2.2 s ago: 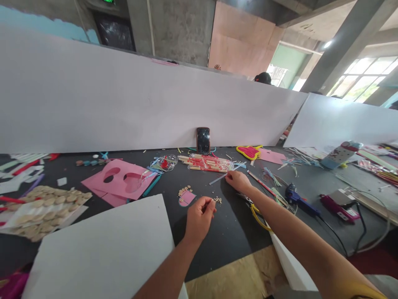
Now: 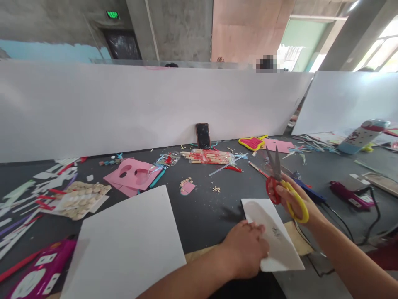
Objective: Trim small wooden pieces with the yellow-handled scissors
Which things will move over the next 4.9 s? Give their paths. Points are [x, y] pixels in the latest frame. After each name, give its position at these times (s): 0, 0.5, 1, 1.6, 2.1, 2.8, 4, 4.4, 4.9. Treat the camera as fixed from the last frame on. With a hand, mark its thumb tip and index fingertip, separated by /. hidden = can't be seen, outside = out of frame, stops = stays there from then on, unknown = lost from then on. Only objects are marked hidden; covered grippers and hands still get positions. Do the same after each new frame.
yellow and red handled scissors: [280, 183] [219, 197] [216, 198] [216, 200] [218, 199] [217, 201] stops
small white foam board: [272, 235] [263, 221] stops
left hand: [262, 253]/[263, 244] [205, 192]/[206, 195] [204, 195]/[206, 198] [204, 196]/[206, 199] [206, 195]/[206, 196] [204, 197]/[206, 204] [205, 200]/[208, 205] [206, 197]/[208, 203] [204, 202]/[208, 205]
right hand: [275, 185]/[270, 175] [216, 208]/[216, 190] [214, 211]/[213, 193] [214, 210]/[213, 194] [215, 208]/[215, 196] [213, 214]/[213, 195] [213, 215]/[212, 199] [214, 211]/[214, 198] [211, 222]/[212, 197]

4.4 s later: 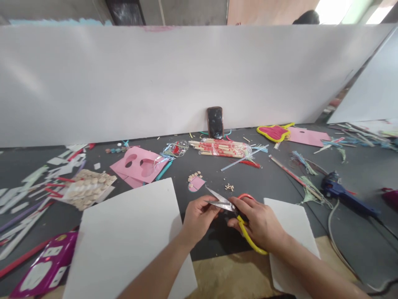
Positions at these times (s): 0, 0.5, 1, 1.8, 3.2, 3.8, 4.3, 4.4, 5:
left hand: [221, 202]/[223, 209] [218, 208]/[222, 213] [222, 205]/[224, 212] [219, 204]/[222, 211] [222, 205]/[225, 212] [216, 209]/[222, 213] [222, 207]/[226, 213] [223, 207]/[226, 214] [217, 211]/[226, 215]
right hand: [230, 219]/[229, 201] [225, 233]/[227, 201] [231, 220]/[231, 206] [227, 222]/[228, 201] [230, 218]/[230, 205] [225, 233]/[227, 201] [231, 219]/[230, 205] [231, 219]/[231, 207] [225, 236]/[227, 199]

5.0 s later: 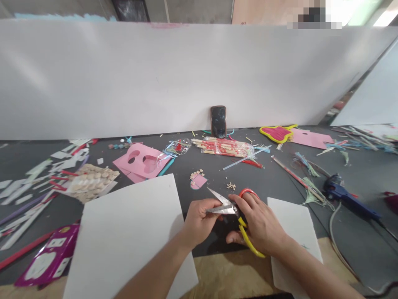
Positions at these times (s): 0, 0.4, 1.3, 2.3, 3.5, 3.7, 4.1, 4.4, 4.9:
right hand: [226, 234]/[229, 198] [232, 220]/[230, 203] [226, 233]/[229, 197] [230, 219]/[229, 203] [228, 222]/[230, 199] [226, 233]/[229, 198] [226, 224]/[228, 200] [230, 218]/[230, 204] [225, 234]/[227, 197]

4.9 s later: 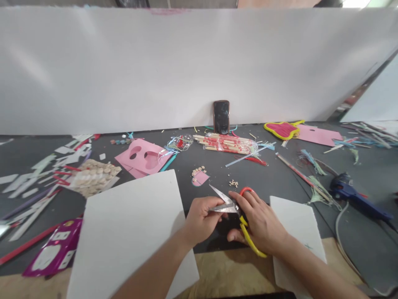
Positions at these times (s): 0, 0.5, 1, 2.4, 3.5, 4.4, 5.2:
yellow and red handled scissors: [239, 212] [241, 212] [239, 211] [240, 209] [267, 190] [283, 183] [290, 197]
thin wooden stick: hidden hidden hidden [222, 197] hidden hidden [187, 197]
left hand: [222, 209]/[227, 217] [228, 205]/[232, 210] [220, 208]/[228, 208] [225, 198]/[227, 207] [247, 202]/[248, 202] [218, 191]/[221, 193] [187, 198]/[186, 198]
right hand: [226, 232]/[229, 194] [234, 216]/[233, 202] [227, 231]/[229, 194] [232, 219]/[231, 198] [265, 194]/[259, 178] [278, 190]/[280, 172] [317, 202]/[308, 197]

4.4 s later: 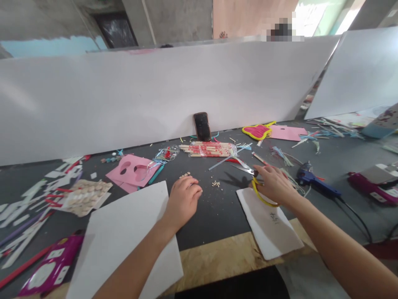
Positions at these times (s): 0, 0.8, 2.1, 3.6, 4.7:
yellow and red handled scissors: [256, 176] [259, 187] [258, 184] hidden [223, 202]
left hand: [199, 190]/[202, 192] [173, 201]/[174, 202] [224, 189]/[219, 181] [193, 191]/[196, 193] [209, 199]/[210, 200]
right hand: [252, 183]/[254, 167] [279, 187]/[275, 185] [257, 215]/[254, 203] unknown

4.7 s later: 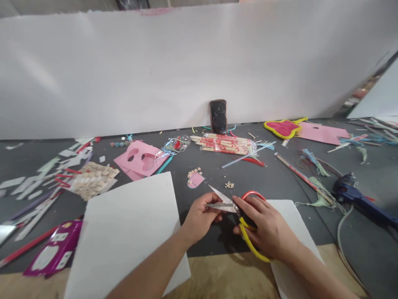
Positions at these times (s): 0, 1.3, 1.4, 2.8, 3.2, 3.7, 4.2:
left hand: [223, 207]/[224, 208] [216, 214]/[224, 213] [217, 214]/[223, 214] [221, 211]/[227, 216] [217, 212]/[224, 212] [217, 212]/[225, 215] [221, 212]/[225, 213]
right hand: [236, 224]/[233, 197] [231, 232]/[233, 202] [231, 231]/[232, 201] [235, 228]/[234, 206] [230, 233]/[233, 204] [232, 228]/[232, 204] [232, 228]/[233, 203]

